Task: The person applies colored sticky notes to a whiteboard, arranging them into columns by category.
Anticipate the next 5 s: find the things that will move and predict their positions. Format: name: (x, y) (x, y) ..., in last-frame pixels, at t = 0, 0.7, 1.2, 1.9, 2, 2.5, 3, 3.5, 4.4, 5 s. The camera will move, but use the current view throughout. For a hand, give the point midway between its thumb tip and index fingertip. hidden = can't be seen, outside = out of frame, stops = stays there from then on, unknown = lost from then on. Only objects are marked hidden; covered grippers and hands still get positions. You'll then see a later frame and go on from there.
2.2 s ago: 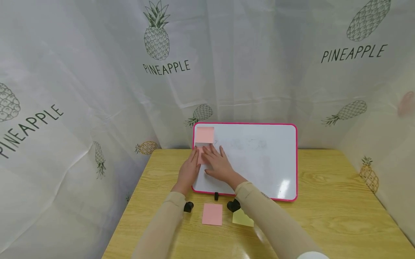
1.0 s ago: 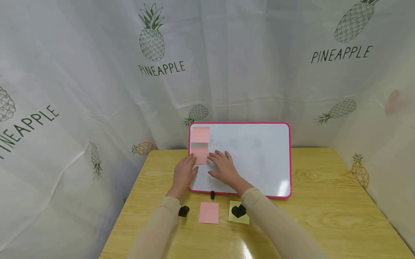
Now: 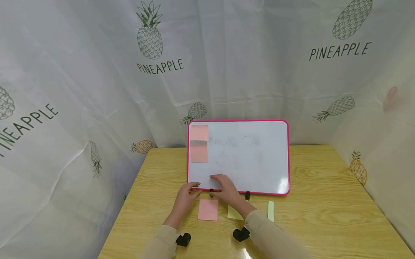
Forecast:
pink sticky note: (208, 209) (208, 209) (208, 209) (209, 209) (209, 209) (208, 208) (209, 208) (208, 204) (210, 200) (212, 198)
left hand: (202, 191) (207, 211) (211, 221) (210, 220) (211, 220) (210, 219) (208, 216) (203, 211) stops
right hand: (210, 188) (213, 209) (213, 219) (213, 220) (213, 220) (214, 220) (213, 217) (216, 209) (220, 203) (221, 201)

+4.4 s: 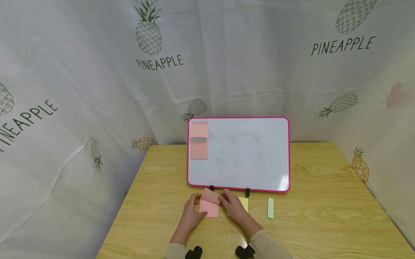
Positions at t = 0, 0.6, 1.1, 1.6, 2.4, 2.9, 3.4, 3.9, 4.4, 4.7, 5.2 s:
pink sticky note: (210, 196) (212, 195) (212, 194) (213, 194) (215, 192) (215, 191) (215, 189) (216, 188) (215, 188) (214, 187) (208, 183)
left hand: (205, 208) (205, 207) (208, 210) (209, 212) (211, 211) (209, 208) (208, 208) (208, 208) (208, 208) (205, 202) (198, 179)
right hand: (220, 200) (221, 198) (222, 198) (223, 197) (225, 197) (225, 196) (225, 194) (226, 193) (226, 192) (225, 191) (217, 187)

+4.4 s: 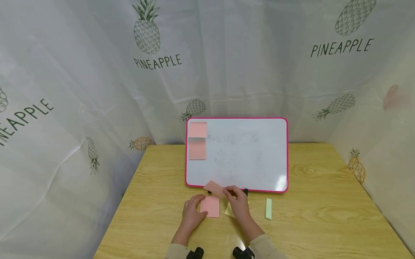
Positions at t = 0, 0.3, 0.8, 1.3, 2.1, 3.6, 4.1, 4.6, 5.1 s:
pink sticky note: (214, 189) (213, 188) (207, 184) (201, 177) (197, 170) stops
left hand: (207, 208) (203, 203) (196, 180) (195, 178) (190, 174) (193, 174) stops
right hand: (225, 193) (223, 191) (216, 188) (208, 184) (201, 179) (199, 179) (197, 174) (198, 174) (203, 175)

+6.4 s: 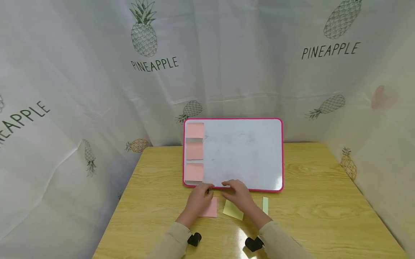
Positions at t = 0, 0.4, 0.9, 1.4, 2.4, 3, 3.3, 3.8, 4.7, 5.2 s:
yellow sticky note: (232, 209) (232, 209) (232, 209) (231, 208) (231, 208) (230, 207) (229, 205) (231, 202) (231, 200) (231, 198)
left hand: (214, 192) (223, 202) (225, 215) (225, 218) (225, 216) (225, 214) stops
right hand: (223, 192) (233, 204) (234, 215) (234, 215) (235, 215) (235, 215) (237, 216) (240, 210) (241, 204) (241, 204)

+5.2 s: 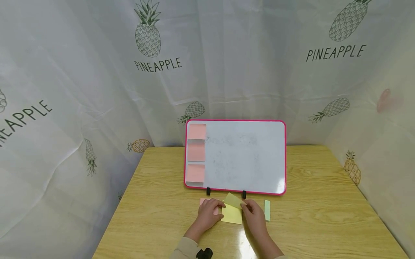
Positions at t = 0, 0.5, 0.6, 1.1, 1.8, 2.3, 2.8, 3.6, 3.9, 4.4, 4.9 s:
yellow sticky note: (233, 201) (233, 199) (234, 199) (236, 197) (236, 196) (237, 194) (241, 192) (240, 177) (237, 167) (232, 144) (224, 135)
left hand: (226, 215) (226, 215) (226, 214) (226, 213) (226, 213) (226, 213) (226, 212) (227, 206) (224, 194) (217, 172) (208, 147)
right hand: (243, 207) (243, 206) (244, 206) (246, 205) (245, 204) (250, 201) (255, 198) (253, 181) (250, 170) (241, 153) (232, 142)

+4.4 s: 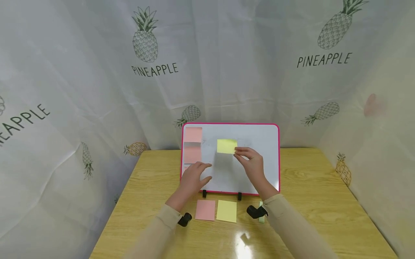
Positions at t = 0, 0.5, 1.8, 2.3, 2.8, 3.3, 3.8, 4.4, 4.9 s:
yellow sticky note: (227, 146) (219, 138) (219, 133) (215, 134) stops
left hand: (212, 174) (204, 149) (205, 134) (208, 133) (210, 134) stops
right hand: (236, 155) (227, 145) (226, 141) (222, 141) (222, 143) (222, 145) (218, 142) stops

